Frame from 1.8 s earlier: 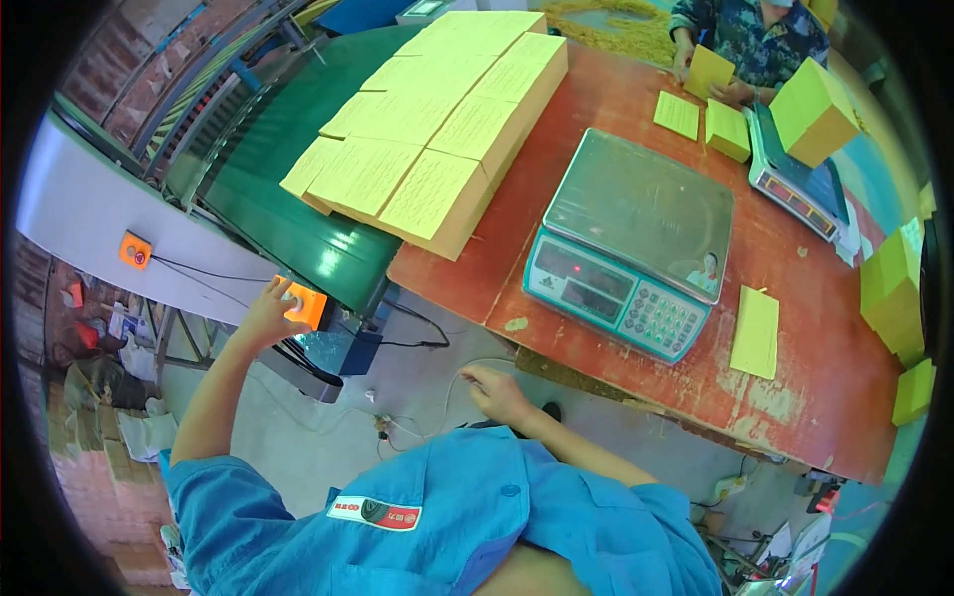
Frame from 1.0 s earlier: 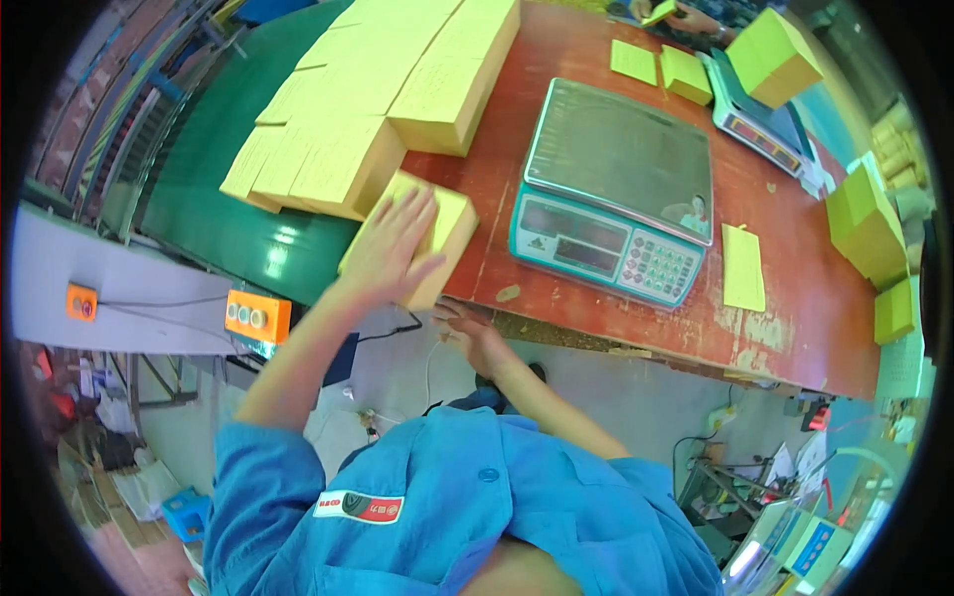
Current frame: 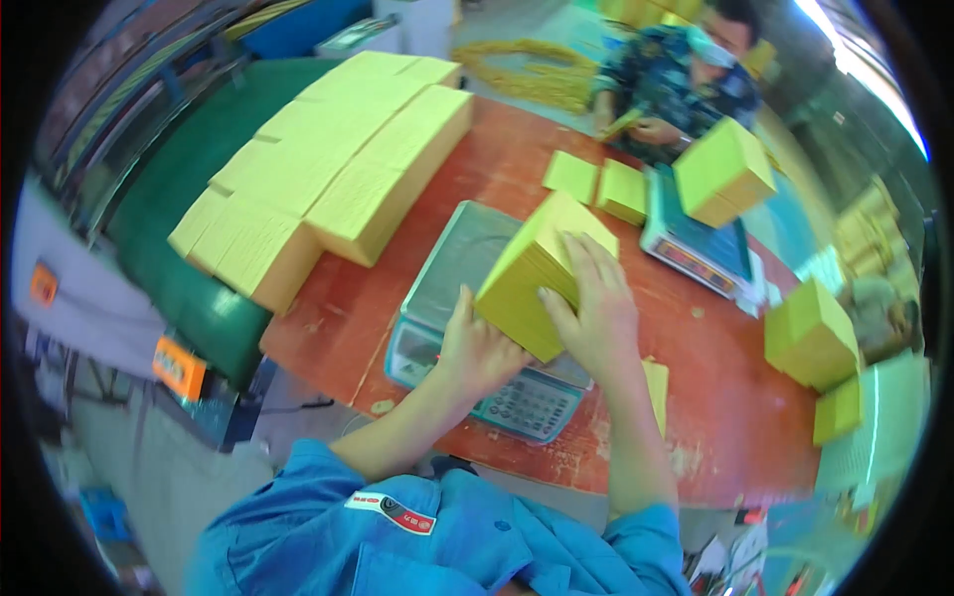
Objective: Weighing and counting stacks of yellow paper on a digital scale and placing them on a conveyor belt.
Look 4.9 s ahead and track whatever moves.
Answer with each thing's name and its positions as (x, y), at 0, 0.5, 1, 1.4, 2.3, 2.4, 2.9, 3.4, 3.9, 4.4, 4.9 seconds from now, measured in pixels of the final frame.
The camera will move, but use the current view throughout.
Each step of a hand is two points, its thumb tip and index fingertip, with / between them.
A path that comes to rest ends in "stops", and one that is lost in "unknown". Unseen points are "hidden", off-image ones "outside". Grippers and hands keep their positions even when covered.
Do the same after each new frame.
stack of yellow paper: (358, 213) (361, 215) (340, 305) (328, 314) (314, 347) (318, 350) (303, 380) (309, 395) (559, 226) (559, 232) (562, 242)
stack of yellow paper: (268, 256) (268, 256) (243, 298) (248, 293) (265, 259) stops
left hand: (456, 288)/(511, 274) (395, 212)/(363, 172) (368, 339)/(369, 275) (278, 318)/(277, 267) (271, 404)/(282, 397) (351, 450)/(367, 449) (285, 405)/(328, 393) (283, 404)/(295, 378) (512, 157)/(536, 171) (536, 162)/(539, 177) (539, 174)/(537, 181)
right hand: (547, 294)/(570, 238) (518, 352)/(542, 293) (352, 319)/(353, 271) (327, 282)/(332, 250) (282, 342)/(286, 312) (291, 339)/(294, 314) (316, 369)/(344, 344) (344, 396)/(372, 378) (638, 228)/(603, 235) (616, 238)/(593, 243) (617, 247)/(594, 251)

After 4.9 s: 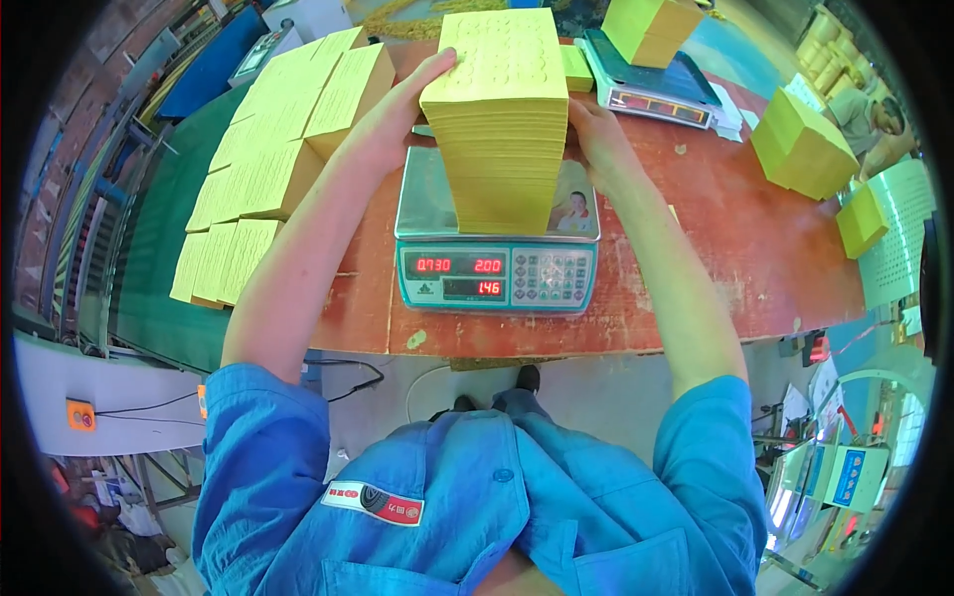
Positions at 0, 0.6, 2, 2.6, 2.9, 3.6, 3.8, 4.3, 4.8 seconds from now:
stack of yellow paper: (502, 201) (502, 174) (507, 153) stops
stack of yellow paper: (496, 101) (489, 79) (502, 72) stops
torn yellow paper strip: hidden hidden hidden hidden hidden (683, 260) (682, 248) (673, 244) (662, 247)
left hand: (450, 58)/(459, 73) (450, 97)/(464, 95) (361, 317)/(342, 298) (340, 208)/(346, 190) (491, 229)/(505, 209) (642, 278)/(645, 272) (632, 267)/(633, 263) (619, 273)/(619, 272) (618, 265)/(622, 260)
right hand: (559, 98)/(542, 113) (541, 85)/(516, 87) (717, 266)/(723, 252) (714, 266)/(721, 253) (709, 267)/(716, 255) (702, 271)/(706, 260) (704, 273)/(707, 261) (693, 259)/(693, 244) (663, 220)/(654, 214)

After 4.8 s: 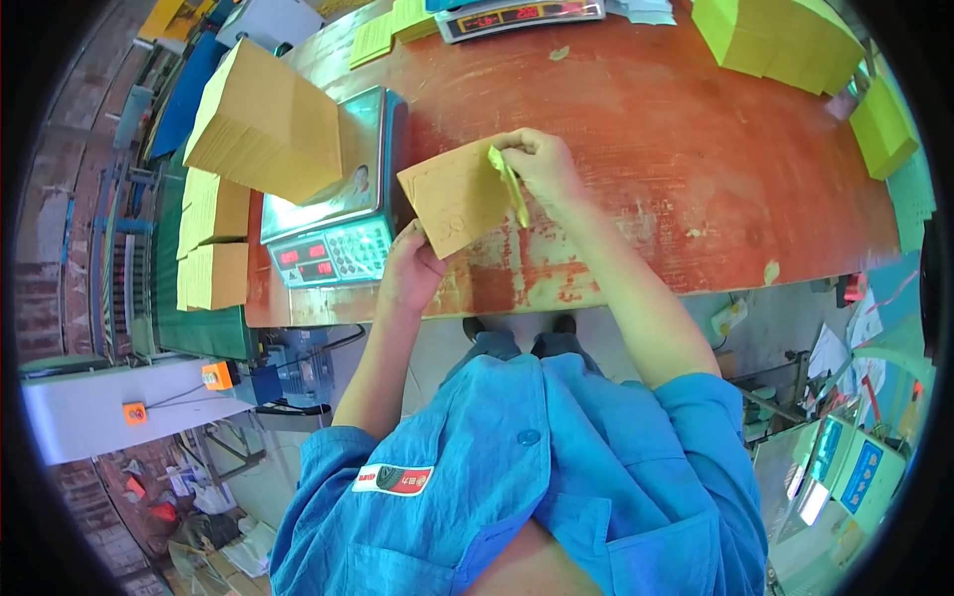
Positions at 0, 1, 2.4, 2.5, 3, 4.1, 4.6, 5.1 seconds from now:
thin bunch of yellow sheets: (458, 195) (493, 221) (477, 231) (477, 241) (443, 248) (229, 73) (236, 79) (239, 80)
torn yellow paper strip: (511, 186) (704, 272) hidden hidden hidden hidden hidden hidden
left hand: (420, 228)/(435, 218) (446, 234)/(449, 227) (435, 247)/(435, 240) (431, 260)/(433, 252) (419, 320)/(420, 307) (203, 91)/(208, 99) (214, 91)/(216, 102) (215, 95)/(219, 101)
right hand: (500, 155)/(494, 150) (700, 236)/(688, 227) (560, 264)/(530, 260) (543, 247)/(513, 246) (492, 237)/(474, 222) (231, 56)/(242, 47) (236, 70)/(252, 50) (246, 67)/(262, 37)

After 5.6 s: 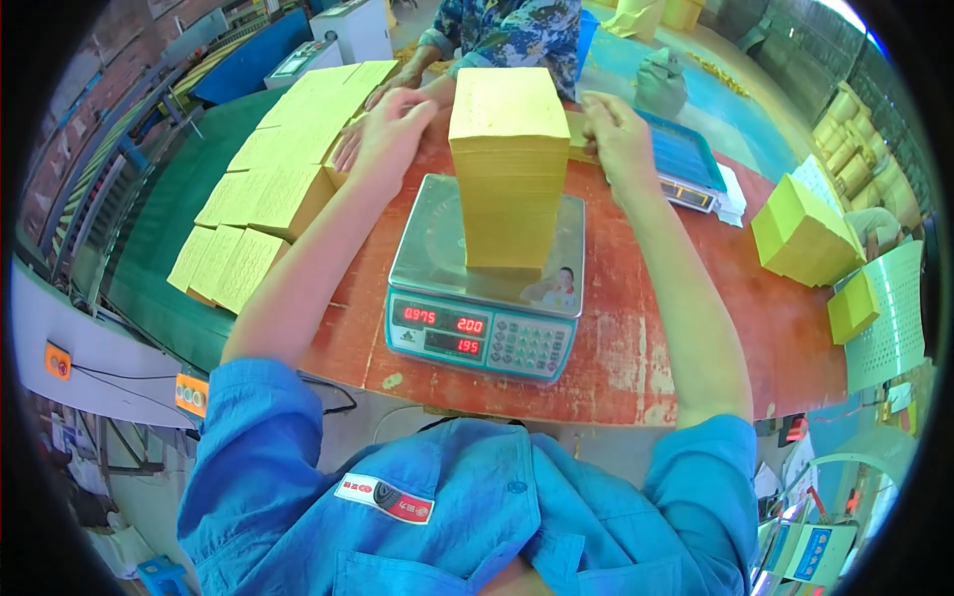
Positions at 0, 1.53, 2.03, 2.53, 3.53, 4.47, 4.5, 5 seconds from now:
stack of yellow paper: (510, 232) (510, 232) (489, 261) (503, 272) (730, 344) (821, 328) (824, 328) (841, 314)
stack of yellow paper: (510, 153) (510, 153) (495, 178) (508, 190) (745, 298) (838, 292) (839, 292) (853, 286)
left hand: (436, 106)/(435, 109) (420, 77)/(447, 91) (456, 123)/(472, 141) (465, 139)/(481, 159) (702, 271)/(710, 280) (831, 282)/(813, 289) (833, 282)/(815, 287) (853, 275)/(831, 273)
right hand: (584, 104)/(581, 100) (591, 154)/(583, 151) (530, 203)/(519, 201) (517, 319)/(489, 317) (744, 348)/(719, 349) (800, 394)/(806, 386) stops

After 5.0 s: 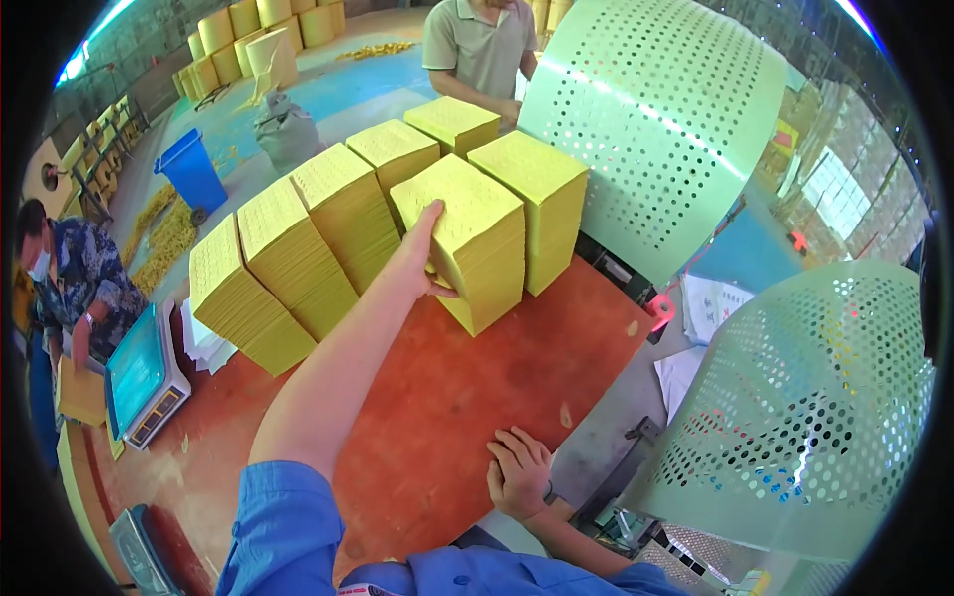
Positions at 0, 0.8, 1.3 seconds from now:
stack of yellow paper: (481, 283) (466, 303) (466, 303)
left hand: (445, 202)/(431, 227) (317, 252)/(335, 262) (130, 528)/(145, 510)
right hand: (497, 463)/(494, 448) (514, 448)/(506, 437) unknown

